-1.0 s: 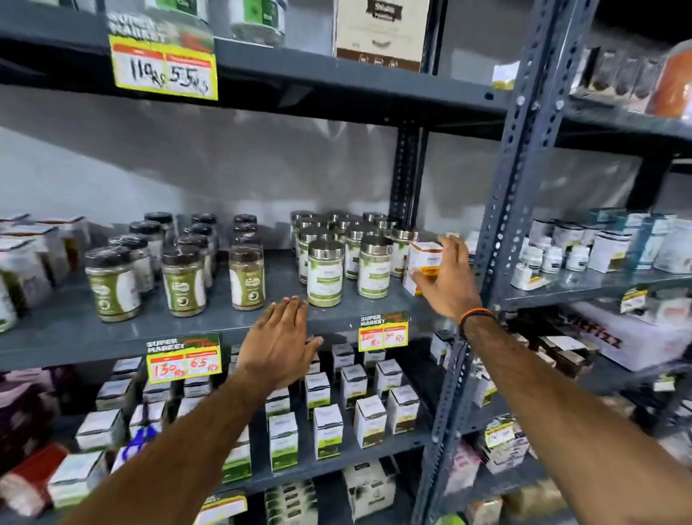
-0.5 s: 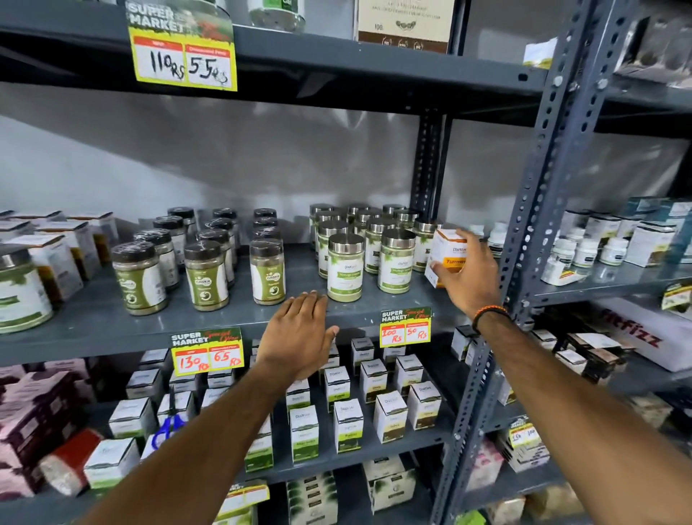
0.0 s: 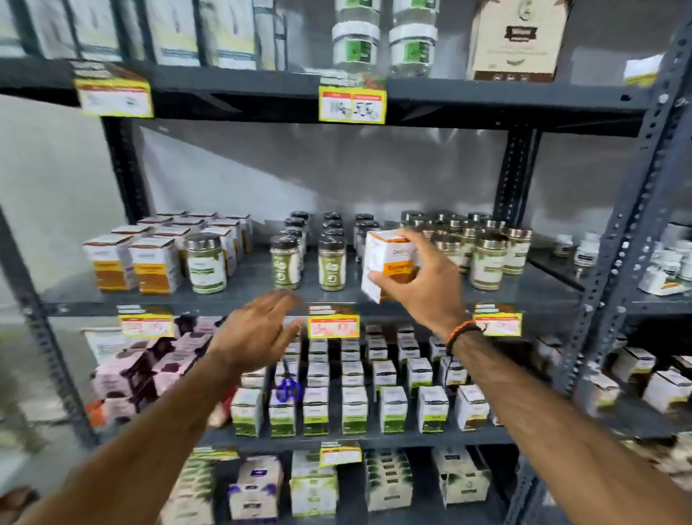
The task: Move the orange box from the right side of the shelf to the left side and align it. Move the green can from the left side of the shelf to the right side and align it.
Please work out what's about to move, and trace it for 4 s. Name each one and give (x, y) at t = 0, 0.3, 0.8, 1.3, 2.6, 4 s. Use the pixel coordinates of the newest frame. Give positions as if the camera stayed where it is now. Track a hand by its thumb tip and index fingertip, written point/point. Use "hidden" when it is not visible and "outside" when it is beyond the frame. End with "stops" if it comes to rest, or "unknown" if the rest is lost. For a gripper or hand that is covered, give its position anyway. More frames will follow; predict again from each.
orange and white turmeric box: (388, 265) (253, 265) (245, 266) stops
green and white can with silver lid: (205, 263) (205, 263) (205, 263) (205, 263) (428, 291) (532, 267)
left hand: (302, 320)/(298, 302) (114, 308)/(110, 295) (93, 301)/(85, 292) (92, 300)/(87, 286) (327, 325)/(308, 295) (431, 306)/(418, 288)
right hand: (372, 272)/(398, 233) (219, 273)/(249, 235) (206, 271)/(243, 241) (168, 228)/(206, 207) (418, 279)/(434, 249) (514, 289)/(542, 279)

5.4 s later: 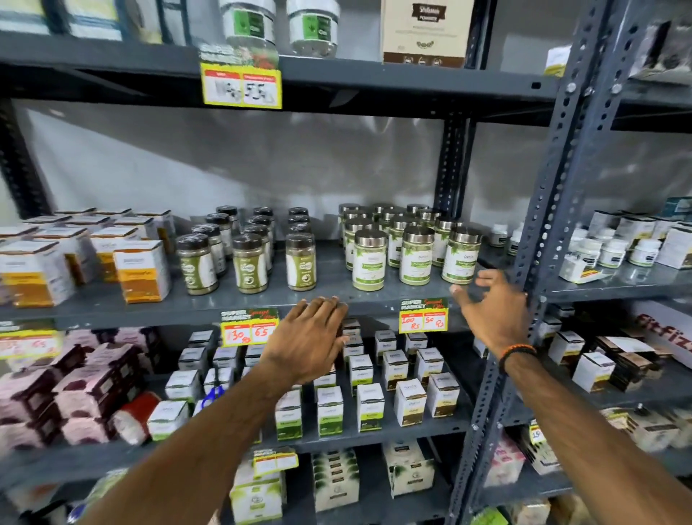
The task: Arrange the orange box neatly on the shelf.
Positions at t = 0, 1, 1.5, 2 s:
orange and white turmeric box: (143, 271) (143, 271) (129, 269) (97, 271)
left hand: (347, 335)/(342, 303) outside outside outside
right hand: (452, 286)/(479, 278) (116, 293)/(157, 275) (97, 287)/(137, 272) (69, 295)/(98, 285)

